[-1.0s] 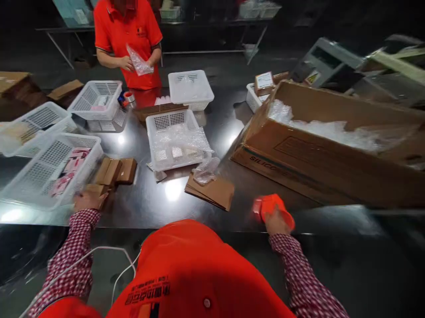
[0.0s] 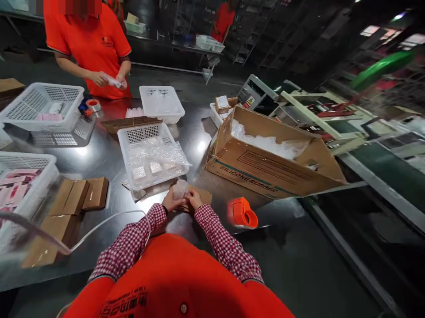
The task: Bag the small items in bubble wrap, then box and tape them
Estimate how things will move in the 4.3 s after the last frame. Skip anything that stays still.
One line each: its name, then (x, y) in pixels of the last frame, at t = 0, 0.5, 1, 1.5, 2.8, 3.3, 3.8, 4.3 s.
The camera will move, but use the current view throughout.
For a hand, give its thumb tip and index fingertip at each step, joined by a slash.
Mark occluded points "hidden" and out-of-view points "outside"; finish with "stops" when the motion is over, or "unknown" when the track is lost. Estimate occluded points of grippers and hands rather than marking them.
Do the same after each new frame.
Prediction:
loose bubble wrap: (180, 189) (186, 163) (243, 94) hidden hidden hidden hidden hidden
small cardboard box: (198, 196) (198, 196) (198, 196) (198, 196) (184, 201) (144, 227) stops
left hand: (182, 198)/(179, 189) (176, 187)/(178, 186) (156, 202)/(155, 201) (162, 210)/(160, 210) (160, 203)/(153, 194) (127, 215)/(120, 206) (135, 234)/(136, 228) (134, 227)/(131, 211)
right hand: (184, 194)/(185, 192) (189, 173)/(189, 169) (249, 105)/(253, 102) (200, 200)/(202, 187) (192, 225)/(183, 212) (155, 219)/(152, 217) (149, 211)/(147, 212) (149, 228)/(150, 213)

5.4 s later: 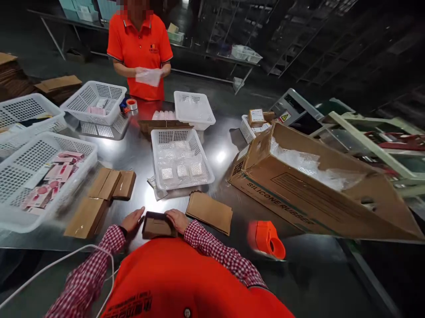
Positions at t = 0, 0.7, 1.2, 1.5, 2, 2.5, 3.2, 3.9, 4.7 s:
small cardboard box: (159, 225) (163, 226) (161, 228) (159, 227) (161, 228) (168, 233) (160, 234) stops
bubble-wrapped small item: (167, 173) (163, 176) (155, 226) (153, 228) (155, 226) (166, 236) (166, 236) (166, 236) hidden
right hand: (166, 219)/(162, 218) (163, 177)/(168, 171) (167, 228)/(161, 225) (154, 224)/(156, 223) (165, 231)/(161, 228) (181, 232)/(179, 215) (168, 244)/(168, 222) (170, 234)/(169, 223) (175, 243)/(168, 232)

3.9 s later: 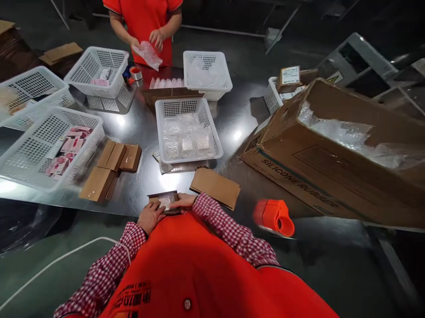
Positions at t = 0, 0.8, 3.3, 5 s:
orange tape dispenser: (274, 217) (274, 217) (162, 201) (209, 209)
small cardboard box: (164, 203) (163, 204) (155, 205) (151, 197)
left hand: (163, 213)/(167, 207) (157, 204)/(154, 198) (151, 190)/(151, 192) (140, 182)/(144, 188)
right hand: (172, 203)/(173, 193) (177, 211)/(172, 201) (161, 198)/(158, 194) (213, 211)/(203, 204)

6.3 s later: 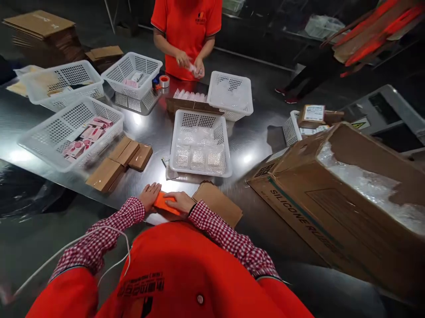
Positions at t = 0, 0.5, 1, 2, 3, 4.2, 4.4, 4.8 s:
orange tape dispenser: (167, 203) (193, 214) (185, 213) (167, 211) (278, 289) (266, 244) stops
small cardboard box: (153, 202) (161, 201) (160, 202) (143, 209) (229, 254) (101, 167) stops
small cardboard box: (219, 203) (219, 203) (219, 203) (219, 203) (219, 203) (213, 202) (216, 204) (199, 207)
left hand: (155, 210)/(161, 189) (155, 208)/(162, 192) (153, 207)/(159, 193) (141, 217)/(141, 201) (224, 260)/(235, 245) (118, 168)/(94, 157) (143, 177)/(139, 167) (170, 195)/(168, 185)
right hand: (166, 202)/(163, 196) (191, 213)/(186, 207) unknown

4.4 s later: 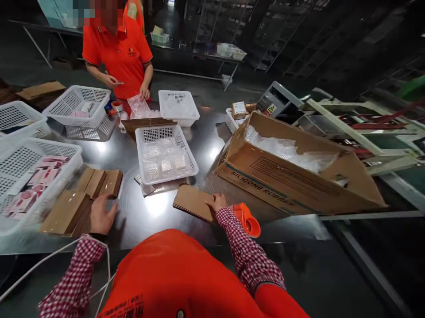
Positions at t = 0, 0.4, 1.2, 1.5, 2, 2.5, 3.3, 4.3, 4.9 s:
small cardboard box: (195, 202) (179, 211) (152, 216) (151, 227) (150, 227) (151, 227) (150, 220) (152, 226) (150, 221)
bubble-wrapped small item: hidden hidden hidden hidden hidden hidden (151, 171) (146, 211) (146, 215)
left hand: (116, 202)/(110, 194) (148, 210)/(145, 202) (139, 218)/(131, 204) (137, 233)/(141, 221) (139, 223)/(136, 217) (136, 247)/(143, 231) (134, 212)/(139, 212) stops
right hand: (204, 201)/(210, 196) (197, 209)/(195, 204) (166, 200)/(163, 198) (162, 216)/(158, 205) (155, 222)/(153, 208) (156, 220)/(156, 214) (156, 203)/(155, 202) (154, 213)/(150, 204) unknown

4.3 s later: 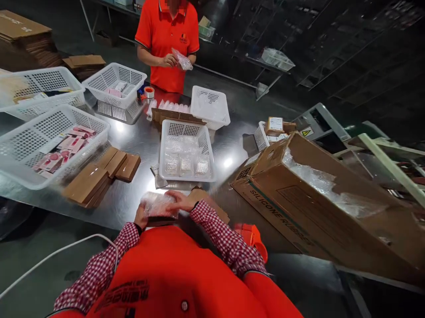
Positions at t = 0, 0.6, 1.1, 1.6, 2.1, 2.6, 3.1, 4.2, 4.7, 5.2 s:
orange tape dispenser: (251, 239) (251, 239) (251, 239) (251, 239) (251, 239) (251, 239) (251, 239) (168, 226) stops
small cardboard box: (159, 219) (159, 215) (162, 214) (162, 217) (160, 218) (159, 221) (158, 221) (160, 231) (158, 230) (153, 221)
bubble-wrapped small item: (159, 204) (158, 209) (157, 212) (163, 218) (163, 218) hidden hidden hidden hidden hidden
left hand: (151, 202)/(152, 203) (150, 202)/(153, 203) (154, 207)/(153, 204) (153, 208)/(150, 201) (154, 227)/(155, 222) (151, 220)/(149, 213) (147, 213)/(145, 203) (153, 217)/(153, 207) (152, 217)/(153, 206) (151, 216)/(155, 219)

